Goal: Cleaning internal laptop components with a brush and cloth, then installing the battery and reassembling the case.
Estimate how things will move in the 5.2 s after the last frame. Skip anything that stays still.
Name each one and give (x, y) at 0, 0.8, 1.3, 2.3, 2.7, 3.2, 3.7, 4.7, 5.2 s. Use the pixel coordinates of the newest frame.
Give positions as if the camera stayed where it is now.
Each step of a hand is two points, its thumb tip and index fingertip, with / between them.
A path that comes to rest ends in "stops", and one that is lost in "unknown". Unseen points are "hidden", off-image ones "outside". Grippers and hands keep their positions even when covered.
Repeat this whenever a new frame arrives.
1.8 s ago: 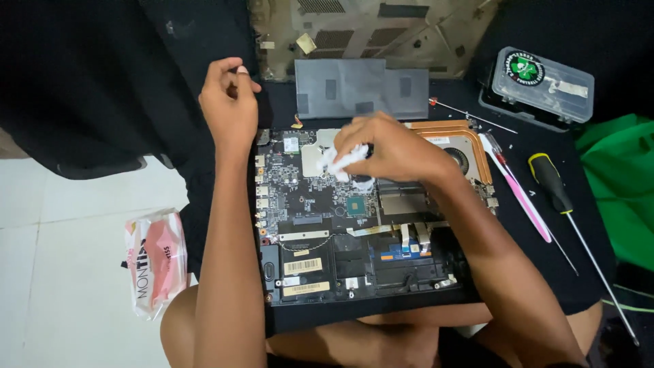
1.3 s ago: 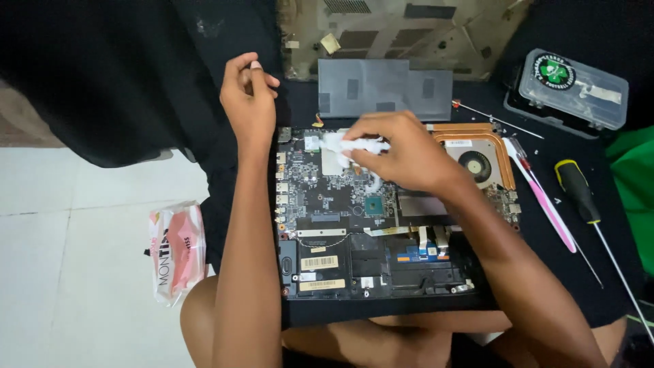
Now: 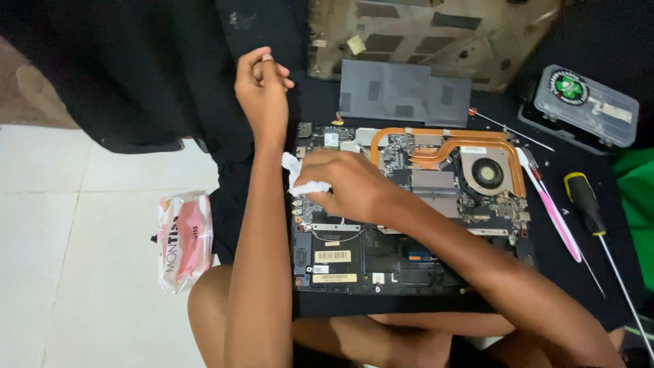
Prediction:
crumpled white tissue: (301, 178) (596, 302) (523, 286) (521, 261) (445, 280) (446, 277) (419, 286) (436, 257) (598, 287)
left hand: (264, 58)/(272, 51) (268, 62)/(269, 53) (270, 62)/(276, 54) (276, 62)/(281, 56) (279, 62)/(283, 57) (281, 63)/(284, 57) (284, 64)/(290, 59) stops
right hand: (310, 195)/(299, 188) (596, 305)/(586, 275) (552, 286)/(552, 258) (546, 269)/(537, 260) (453, 277)/(451, 269) (452, 275)/(450, 267) (421, 289)/(417, 282) (440, 257)/(439, 249) (603, 285)/(618, 276)

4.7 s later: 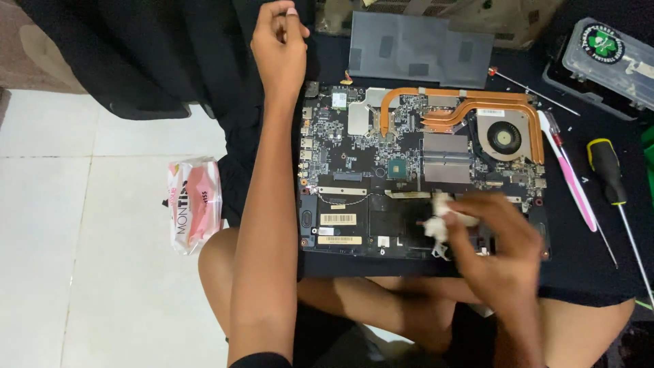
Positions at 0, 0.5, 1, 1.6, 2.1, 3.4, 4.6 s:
crumpled white tissue: (443, 220) (612, 255) outside outside outside stops
flat dark laptop battery: (421, 51) (421, 51) (421, 51) (421, 51) (424, 51) (481, 222) (382, 213)
left hand: (290, 12)/(297, 5) (293, 12)/(299, 7) (297, 11)/(302, 7) (303, 8)/(308, 9) (358, 49)/(356, 15) (384, 223)/(414, 218) (484, 244)/(467, 232)
right hand: (447, 217)/(447, 209) (619, 252)/(636, 243) outside outside (482, 51)/(494, 38) (573, 245)/(567, 241) (598, 274)/(623, 232)

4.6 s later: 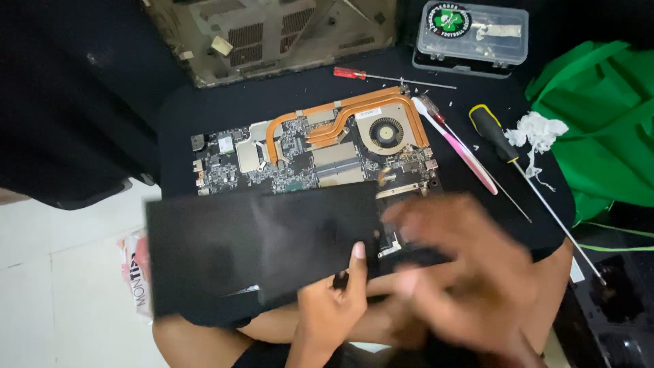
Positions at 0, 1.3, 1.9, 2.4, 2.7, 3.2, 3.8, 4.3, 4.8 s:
flat dark laptop battery: (264, 248) (367, 228) (357, 222) (353, 225) (349, 223) (349, 225) (360, 220) (357, 223) (351, 227)
left hand: (364, 250)/(356, 241) (299, 275)/(273, 220) (289, 266)/(273, 210) (283, 263)/(273, 210) (283, 259)/(272, 209) (277, 268)/(274, 213) (289, 266)/(251, 192) (291, 270)/(269, 208) (296, 264)/(287, 218)
right hand: (401, 269)/(406, 225) (441, 210)/(451, 231) (425, 200)/(443, 222) (418, 212)/(424, 203) (418, 210)/(420, 194) (413, 208)/(418, 186) (429, 204)/(435, 176) (422, 210)/(432, 184) (421, 218)/(424, 200)

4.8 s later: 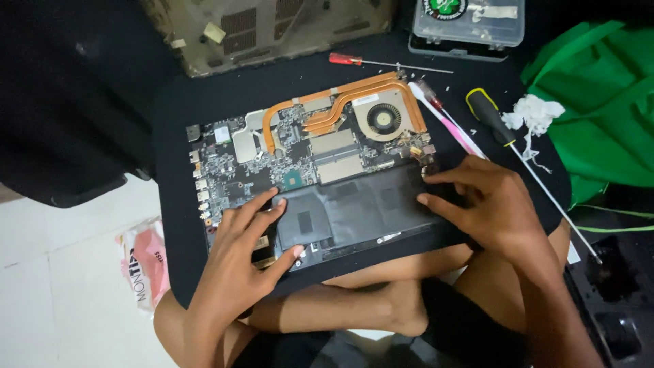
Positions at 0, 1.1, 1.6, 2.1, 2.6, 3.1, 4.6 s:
left hand: (299, 248)/(287, 204) (397, 238)/(384, 180) (393, 239)/(380, 184) (393, 240)/(379, 184) (392, 238)/(378, 184) (401, 231)/(380, 183) (396, 155)/(398, 149)
right hand: (422, 199)/(424, 181) (422, 164)/(407, 150) (414, 163)/(411, 162) (422, 165)/(405, 157) (417, 160)/(400, 156) (419, 161)/(404, 155) (425, 155)/(423, 148)

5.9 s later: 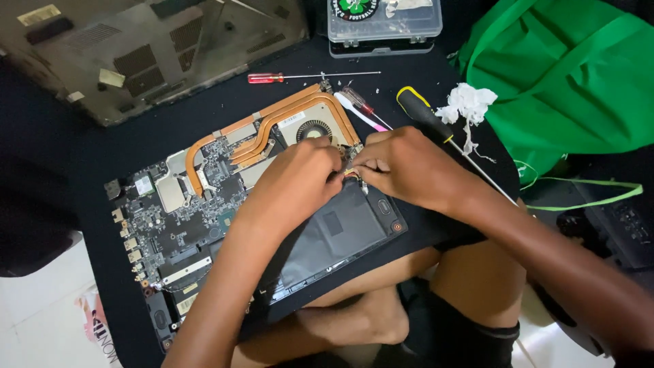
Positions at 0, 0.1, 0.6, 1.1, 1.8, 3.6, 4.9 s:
flat dark laptop battery: (305, 239) (303, 240) (303, 243) (298, 246) (287, 249) (278, 272) hidden
laptop bottom cover: (163, 49) (163, 49) (163, 49) (163, 49) (163, 49) (105, 40) (274, 211)
left hand: (334, 173)/(327, 187) (333, 169)/(322, 187) (290, 186)/(305, 173) (256, 289)/(239, 249) (215, 286)/(209, 252) (191, 310)/(198, 283) (147, 320)/(109, 284)
right hand: (359, 165)/(365, 174) (360, 163)/(369, 177) (365, 171)/(360, 168) (361, 251)/(352, 224) (331, 259)/(322, 226) (194, 2)/outside (370, 192)/(392, 142)

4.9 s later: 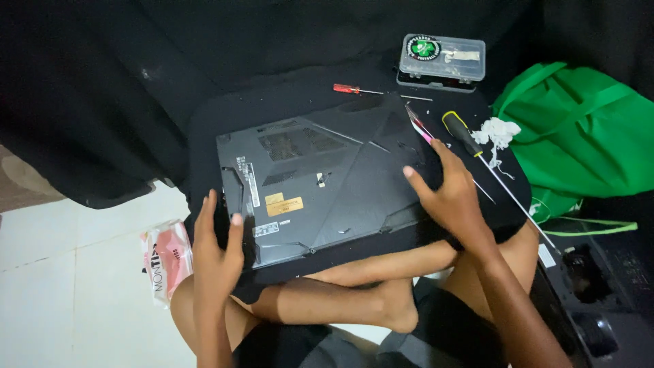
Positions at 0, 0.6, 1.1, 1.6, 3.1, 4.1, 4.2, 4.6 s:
left hand: (235, 220)/(212, 193) (245, 196)/(217, 177) (235, 195)/(217, 173) (257, 160)/(238, 137) (229, 183)/(205, 169) (231, 226)/(219, 205) (220, 201)/(213, 173) (237, 172)/(222, 148)
right hand: (409, 173)/(432, 141) (398, 164)/(405, 142) (377, 169)/(390, 140) (342, 163)/(346, 129) (343, 204)/(344, 148) (379, 149)/(411, 125) (369, 142)/(381, 104) (338, 150)/(338, 112)

